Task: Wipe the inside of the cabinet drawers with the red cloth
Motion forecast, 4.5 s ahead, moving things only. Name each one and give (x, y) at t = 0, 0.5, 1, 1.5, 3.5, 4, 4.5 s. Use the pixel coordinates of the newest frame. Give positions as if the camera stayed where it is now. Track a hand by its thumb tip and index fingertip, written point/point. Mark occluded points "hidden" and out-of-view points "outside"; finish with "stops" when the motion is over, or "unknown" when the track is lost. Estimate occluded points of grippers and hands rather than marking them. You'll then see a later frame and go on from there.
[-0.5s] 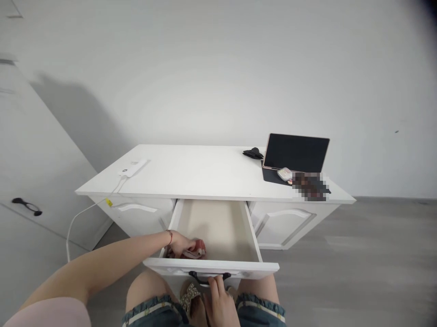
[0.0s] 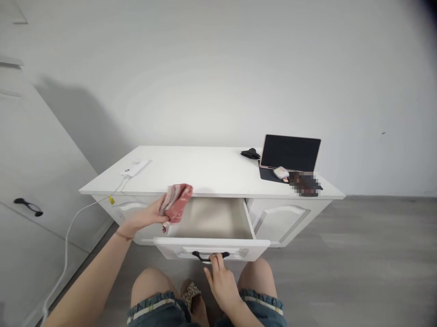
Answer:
red patterned cloth: (187, 236) (179, 228) (225, 228) (239, 239) hidden hidden (201, 245)
white drawer with black handle: (211, 233) (212, 222) stops
right hand: (208, 268)/(208, 258) (211, 254)/(208, 242) (216, 259)/(210, 245) (218, 262)/(212, 255) (226, 249)/(226, 239) unknown

